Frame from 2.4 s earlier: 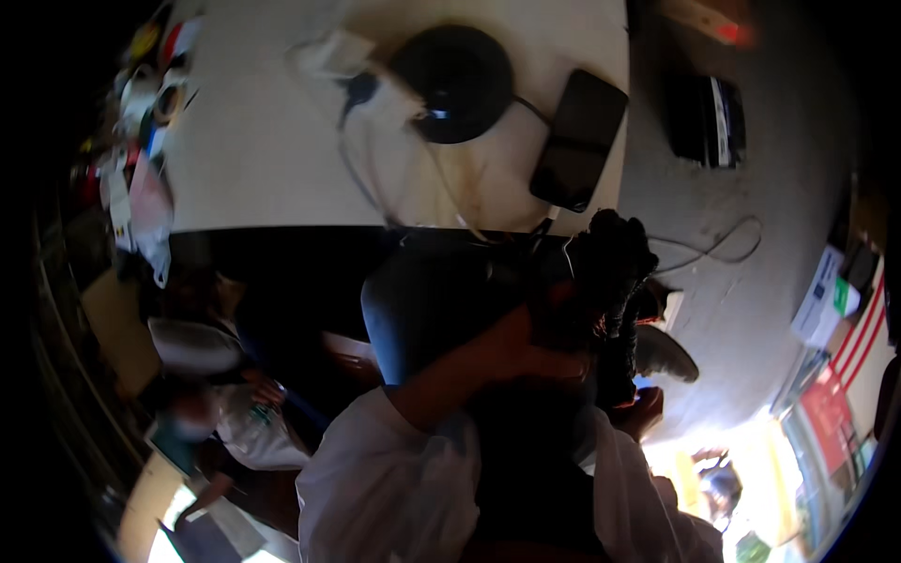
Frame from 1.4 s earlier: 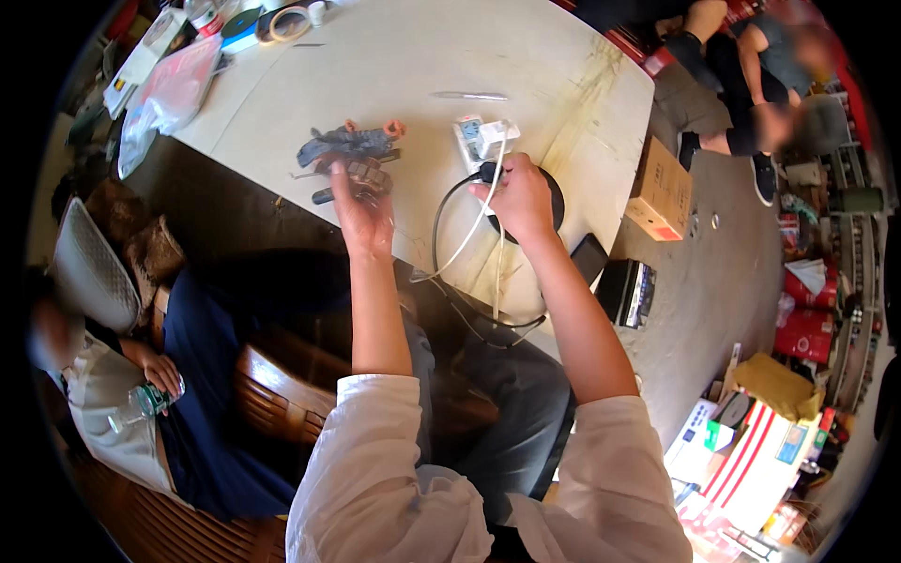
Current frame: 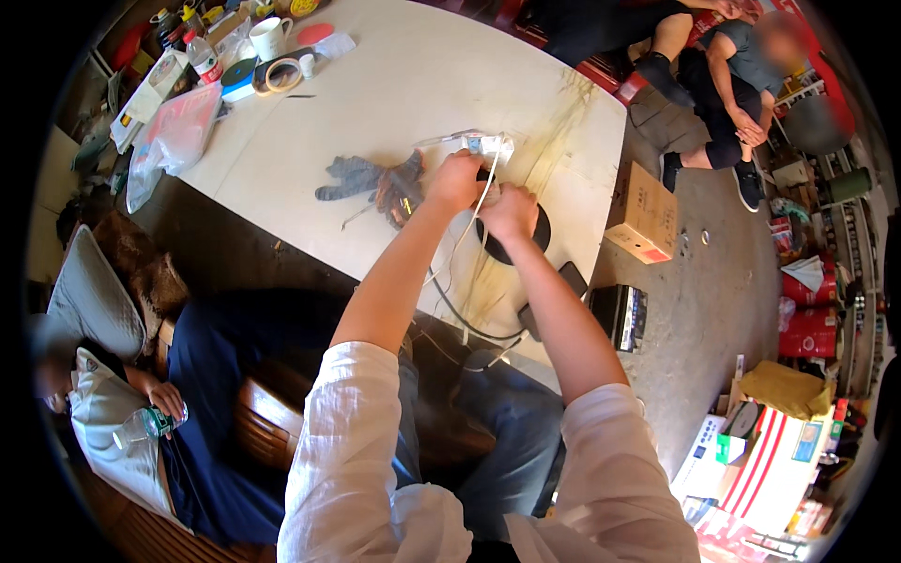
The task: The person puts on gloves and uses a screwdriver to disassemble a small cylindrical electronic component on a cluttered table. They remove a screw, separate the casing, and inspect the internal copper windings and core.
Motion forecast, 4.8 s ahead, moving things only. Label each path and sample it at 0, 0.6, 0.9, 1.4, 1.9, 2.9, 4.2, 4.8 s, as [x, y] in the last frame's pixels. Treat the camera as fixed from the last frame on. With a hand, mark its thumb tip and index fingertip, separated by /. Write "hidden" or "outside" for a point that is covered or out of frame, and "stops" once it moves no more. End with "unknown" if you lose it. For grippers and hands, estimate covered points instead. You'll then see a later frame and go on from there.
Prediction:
round black base with power cord: [529, 234] [529, 234] [529, 234] [529, 234] [529, 234] [525, 217] [591, 167] [708, 217]
white power strip with charger: [486, 149] [485, 149] [475, 147] [468, 141] [479, 160] [466, 172] stops
left hand: [488, 189]/[483, 169] [487, 181]/[478, 171] [480, 176]/[469, 164] [471, 170]/[453, 155] [492, 157]/[471, 134] [557, 319]/[548, 282] [560, 362]/[549, 334] [625, 299]/[629, 272]
right hand: [480, 199]/[504, 194] [490, 189]/[499, 188] [479, 196]/[487, 188] [473, 184]/[479, 184] [461, 195]/[492, 177] [511, 252]/[551, 203] [614, 230]/[597, 231] [718, 283]/[712, 287]

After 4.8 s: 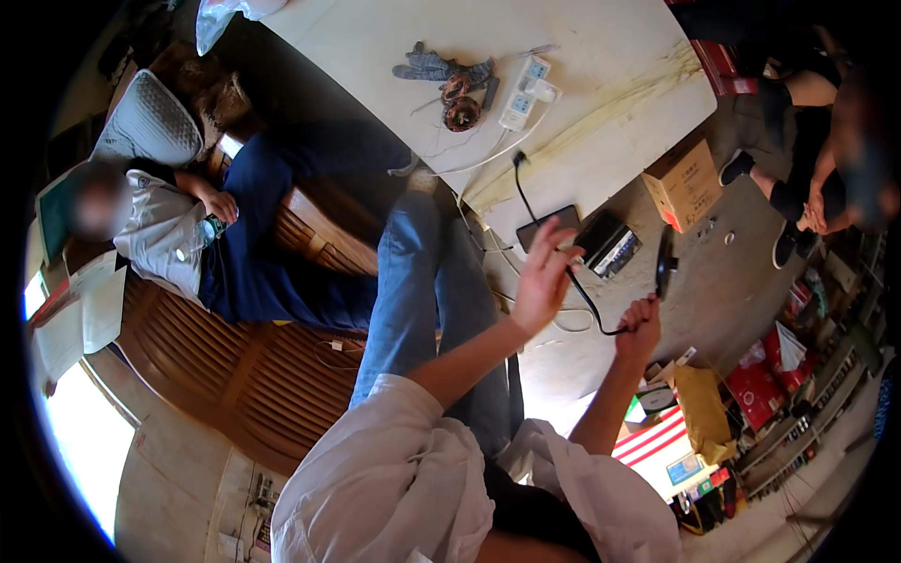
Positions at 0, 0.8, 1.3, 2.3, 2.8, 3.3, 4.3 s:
round black base with power cord: [664, 262] [674, 113] [619, 62] stops
black smartphone: [542, 229] [542, 229] [542, 229] [544, 209] [556, 192] [551, 209] [407, 173]
left hand: [567, 267]/[578, 256] [501, 198]/[493, 172] [468, 182]/[463, 175] [490, 200]/[482, 182] [529, 185]/[536, 166] [522, 164]/[523, 139] [397, 158]/[416, 155]
right hand: [658, 297]/[650, 297] [662, 134]/[657, 135] [579, 181]/[609, 191] [541, 197]/[565, 210] [562, 191]/[562, 195] [577, 201]/[577, 195] [504, 96]/[531, 101]

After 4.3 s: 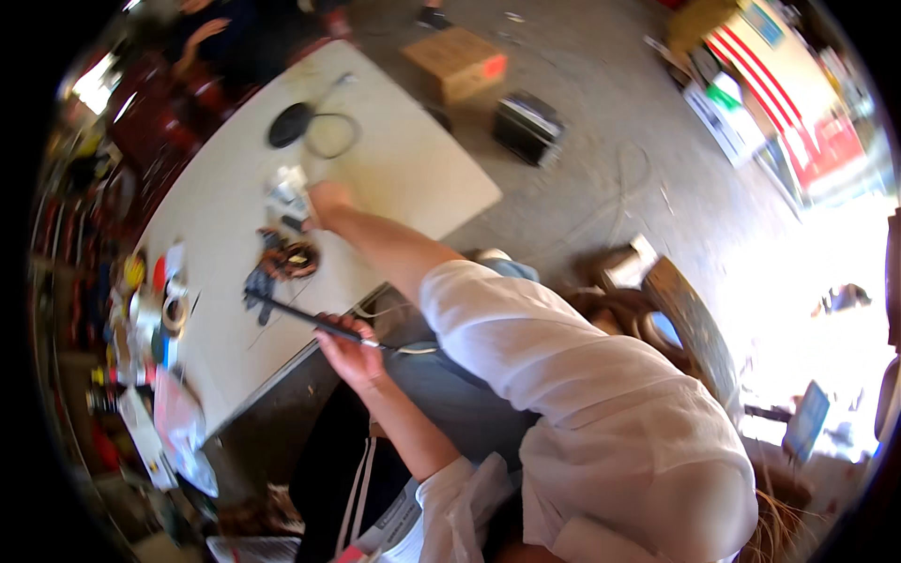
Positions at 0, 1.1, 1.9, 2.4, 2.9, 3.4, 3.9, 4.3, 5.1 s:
white power strip with charger: [291, 194] hidden [585, 158] [575, 159] stops
black smartphone: [303, 315] [549, 73] [534, 116] stops
grey knit work glove: [259, 289] [259, 289] [259, 289] [259, 289] [259, 289] [259, 289] [259, 289] [259, 289] [232, 179]
grey knit work glove: [273, 247] [273, 247] [273, 247] [273, 247] [273, 247] [273, 247] [273, 247] [273, 247] [228, 157]
left hand: [318, 334]/[324, 313] [515, 91]/[518, 91] [528, 122]/[519, 121] [520, 133]/[512, 121] [545, 285]/[538, 281] [517, 350]/[509, 344] [524, 374]/[512, 374] [363, 269]/[347, 267] [233, 199]/[232, 197]

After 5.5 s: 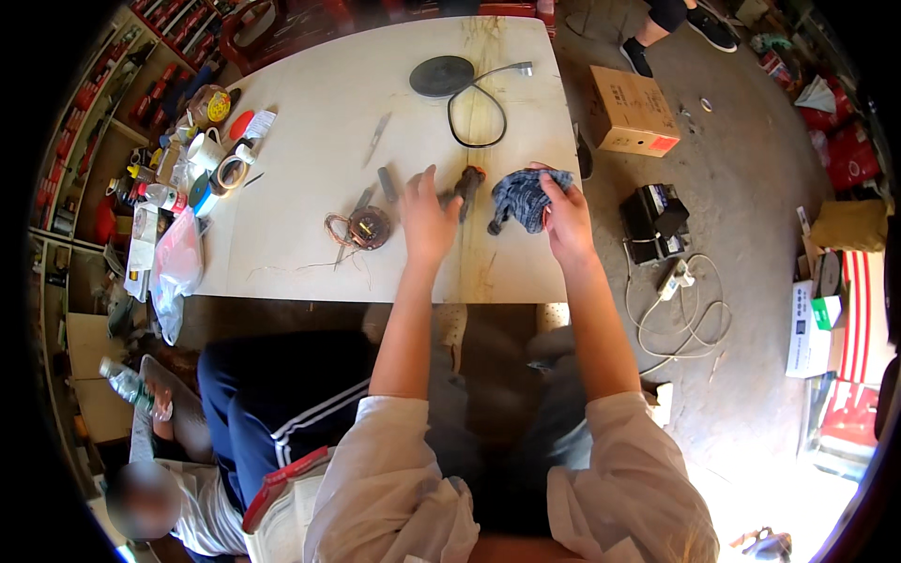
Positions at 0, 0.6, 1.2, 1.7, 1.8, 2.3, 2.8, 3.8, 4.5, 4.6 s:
grey knit work glove: [527, 197] [502, 175] [508, 178] [545, 184] [543, 189] [515, 192] [526, 194] [530, 208] [523, 206] [519, 208]
grey knit work glove: [463, 189] [440, 209] [440, 209] [440, 209] [440, 209] [440, 209] [440, 209] hidden hidden hidden
round copper-wound motor part: [367, 227] [367, 227] [367, 227] [367, 227] [375, 223] [462, 177] [465, 188] stops
small black stick-shaped tool: [387, 184] [387, 184] [387, 184] [387, 184] [387, 184] [456, 149] stops
plastic bag with pink contents: [177, 263] [177, 263] [177, 263] [177, 263] [177, 263] [177, 263] [177, 263] [185, 261] [191, 274] [189, 281]
left hand: [463, 190]/[448, 172] [508, 193]/[502, 183] [495, 180]/[495, 172] [387, 230]/[333, 209] [400, 228]/[349, 204] [479, 178]/[438, 152] [423, 149]/[408, 145] [198, 289]/[202, 297] [195, 293]/[199, 300] [196, 299]/[199, 307]
right hand: [550, 173]/[536, 167] [523, 185]/[518, 175] [548, 178]/[556, 173] [566, 181]/[566, 161] [564, 183]/[565, 162] [541, 200]/[537, 177] [556, 190]/[550, 173] [552, 230]/[543, 211] stops

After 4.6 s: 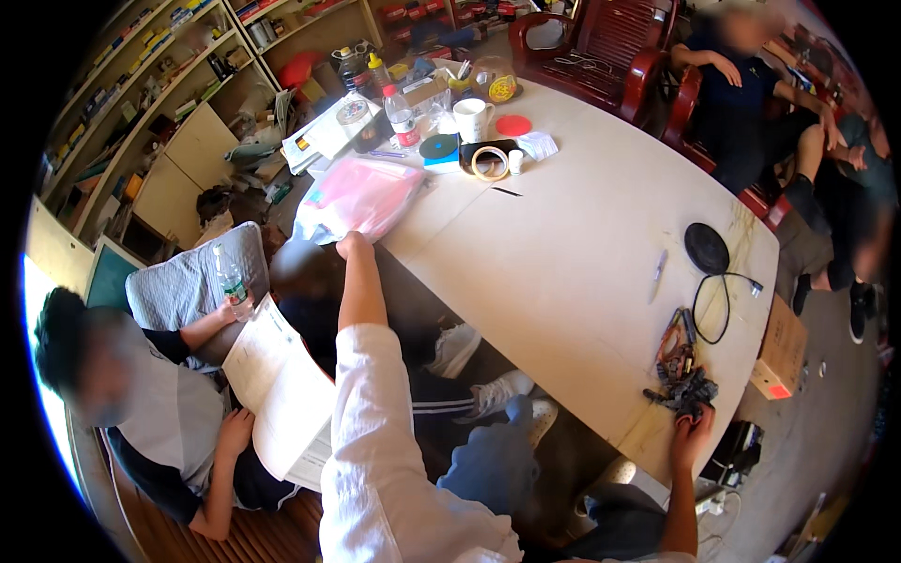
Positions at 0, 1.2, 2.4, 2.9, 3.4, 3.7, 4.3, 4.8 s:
grey knit work glove: [687, 394] [694, 405] [694, 403] [695, 417] [697, 410] [698, 410] [696, 400] [689, 380]
plastic bag with pink contents: [358, 200] [665, 167] [662, 182] stops
beige tape roll: [489, 163] [489, 163] [497, 154] [525, 131] stops
small white bottle: [515, 162] [515, 162] [523, 158] [545, 139] [550, 145] stops
left hand: [350, 220]/[344, 227] [636, 169]/[627, 161] [524, 167]/[477, 157] [551, 141]/[512, 127] [457, 163]/[446, 161] [435, 160]/[417, 163] [505, 224]/[476, 202] [571, 397]/[572, 365]
right hand: [690, 421]/[699, 404] [685, 425]/[695, 412] [688, 431]/[695, 417] [691, 441]/[698, 426] [693, 438]/[699, 422] [695, 436]/[701, 422] [688, 426]/[698, 406] [691, 396]/[695, 394]

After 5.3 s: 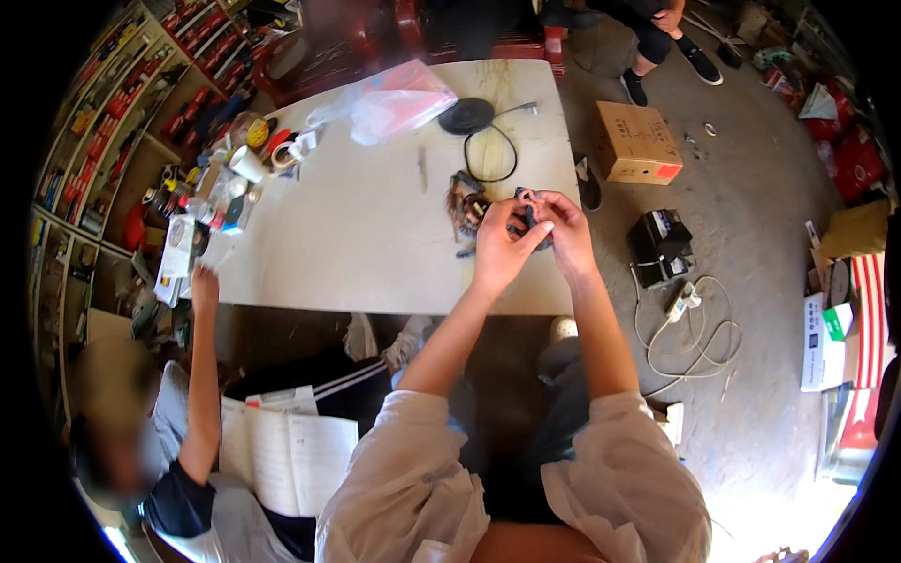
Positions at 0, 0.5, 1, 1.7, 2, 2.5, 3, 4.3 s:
grey knit work glove: [529, 215] [537, 196] [543, 199] [558, 199] [541, 206] [558, 203] [570, 196] [577, 206]
left hand: [531, 215]/[527, 213] [541, 208]/[541, 195] [562, 238]/[561, 231] [550, 234]/[546, 213] [549, 231]/[546, 226] [558, 247]/[557, 232] [560, 255]/[561, 239] [575, 280]/[574, 262]
right hand: [542, 207]/[538, 200] [568, 201]/[555, 201] [622, 202]/[577, 180] [580, 211]/[559, 201] [553, 227]/[542, 222] [585, 211]/[563, 203] [593, 203]/[570, 184] [592, 212]/[566, 192]

